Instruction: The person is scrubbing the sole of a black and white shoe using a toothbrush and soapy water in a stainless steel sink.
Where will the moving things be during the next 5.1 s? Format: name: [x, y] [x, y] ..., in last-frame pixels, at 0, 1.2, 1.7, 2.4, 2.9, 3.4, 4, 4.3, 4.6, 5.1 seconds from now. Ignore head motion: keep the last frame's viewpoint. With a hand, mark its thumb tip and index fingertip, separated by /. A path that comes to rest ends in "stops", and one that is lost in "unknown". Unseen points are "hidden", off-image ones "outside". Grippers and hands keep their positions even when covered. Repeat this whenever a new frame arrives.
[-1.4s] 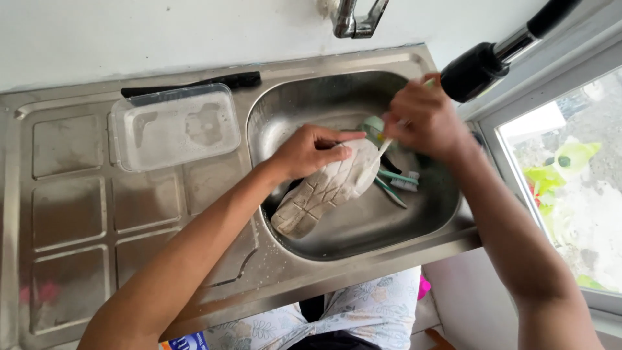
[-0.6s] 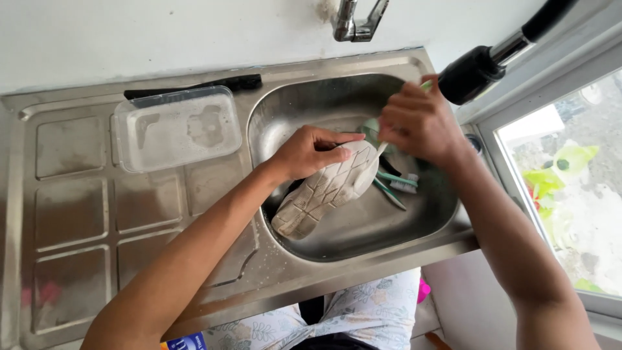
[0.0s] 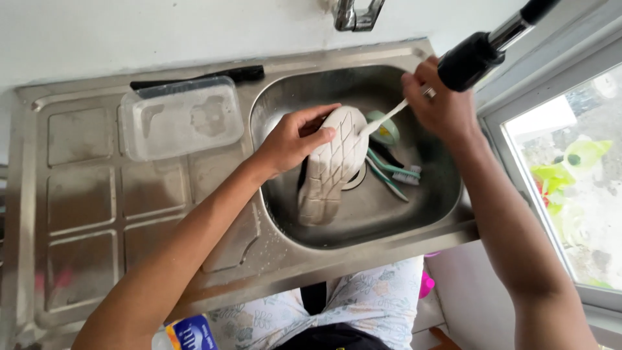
black and white shoe: [330, 165] [327, 176] [328, 176] [323, 175] [328, 178] [326, 179] [321, 179] [310, 184] [311, 182] [322, 181]
white and green toothbrush: [398, 108] [374, 108] [372, 119] [354, 136] [371, 116] [378, 108] [377, 109] [373, 117] [380, 112] [390, 114]
left hand: [334, 134]/[342, 109] [320, 136]/[327, 118] [320, 136]/[326, 120] [317, 136]/[323, 118] [319, 135]/[326, 118] [319, 133]/[328, 118] [315, 128]/[330, 114] [326, 135]/[324, 118] [327, 129]/[333, 128] [349, 179]/[349, 107]
right hand: [405, 77]/[417, 92] [374, 100]/[387, 108] [375, 101]/[388, 111] [359, 116]/[373, 124] [375, 104]/[385, 114] [379, 97]/[395, 109] [379, 93]/[391, 105] [378, 95]/[387, 107] [390, 89]/[400, 102] [399, 92]/[411, 102]

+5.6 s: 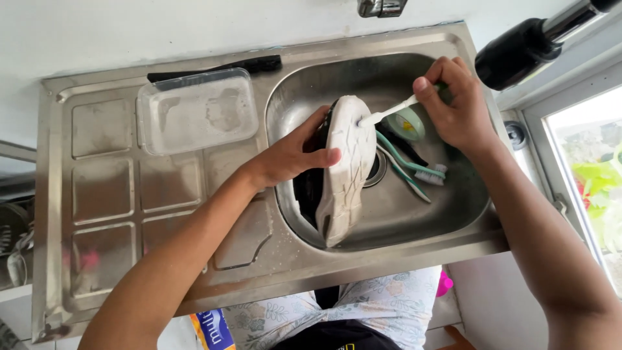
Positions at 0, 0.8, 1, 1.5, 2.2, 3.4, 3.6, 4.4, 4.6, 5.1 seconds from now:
black and white shoe: [338, 172] [350, 148] [347, 149] [351, 151] [341, 147] [340, 139] [341, 140] [342, 145] stops
white and green toothbrush: [403, 104] [386, 128] [382, 131] [409, 111] [394, 100] [388, 101] [361, 142] [394, 103] [356, 144] [396, 105]
left hand: [337, 151]/[343, 107] [337, 154]/[344, 107] [336, 151]/[343, 108] [344, 155]/[338, 93] [328, 143]/[331, 107] [338, 141]/[325, 86] [340, 138]/[323, 83] [337, 137]/[324, 90] [337, 133]/[327, 87] [338, 131]/[328, 86]
right hand: [417, 81]/[428, 96] [399, 100]/[411, 109] [390, 109]/[403, 117] [406, 93]/[417, 105] [399, 91]/[403, 85] [395, 97]/[403, 95] [372, 123]/[380, 122] [397, 98]/[407, 99] [369, 126]/[379, 128] [399, 95]/[407, 98]

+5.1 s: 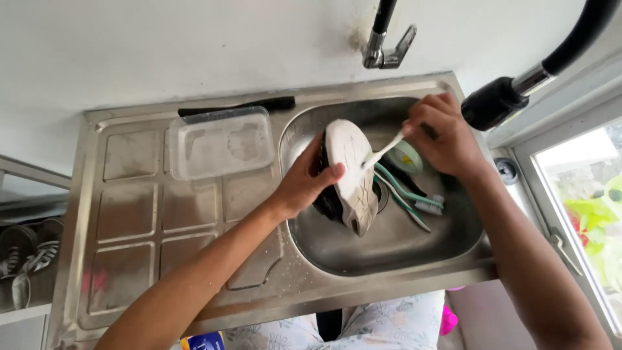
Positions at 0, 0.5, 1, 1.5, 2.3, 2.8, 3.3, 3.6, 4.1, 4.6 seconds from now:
black and white shoe: [348, 176] [348, 169] [346, 173] [344, 168] [342, 166] [349, 177] [352, 193] [372, 194] [414, 198] [408, 189]
white and green toothbrush: [396, 140] [381, 151] [401, 131] [371, 162] [378, 152] [379, 152] [422, 122] [408, 81] [425, 121] [453, 150]
chrome faucet lever: [404, 43] [404, 43] [404, 43] [404, 43] [404, 43] [404, 43] [404, 43] [406, 42] [401, 62] [401, 62]
left hand: [346, 162]/[336, 123] [342, 159]/[336, 126] [341, 162]/[336, 126] [346, 157]/[336, 122] [341, 153]/[326, 118] [343, 157]/[341, 130] [353, 170]/[356, 143] [374, 173]/[381, 153] [433, 160]/[426, 146] [420, 141]/[411, 135]
right hand: [399, 132]/[405, 135] [387, 139]/[396, 139] [401, 126]/[409, 129] [380, 144]/[389, 149] [385, 140]/[393, 142] [387, 137]/[395, 142] [428, 116]/[430, 108] [422, 71]/[415, 32] [440, 129]/[429, 125] [450, 127]/[438, 133]

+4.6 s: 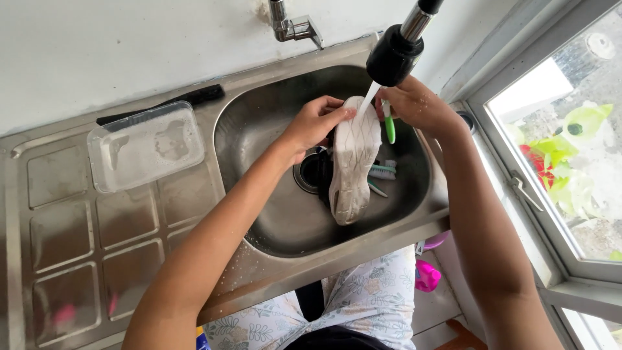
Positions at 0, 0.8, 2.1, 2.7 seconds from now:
black and white shoe: [352, 161] [332, 163] [318, 165] [277, 185]
white and green toothbrush: [388, 115] [369, 142] [366, 120] [312, 38]
chrome faucet lever: [314, 33] [314, 33] [314, 33] [301, 20]
left hand: [352, 111]/[347, 106] [318, 108]/[327, 97] [343, 142]/[336, 88] [276, 148]/[291, 125]
right hand: [380, 91]/[371, 100] [363, 119]/[357, 117] [362, 87]/[357, 95] outside/[308, 18]

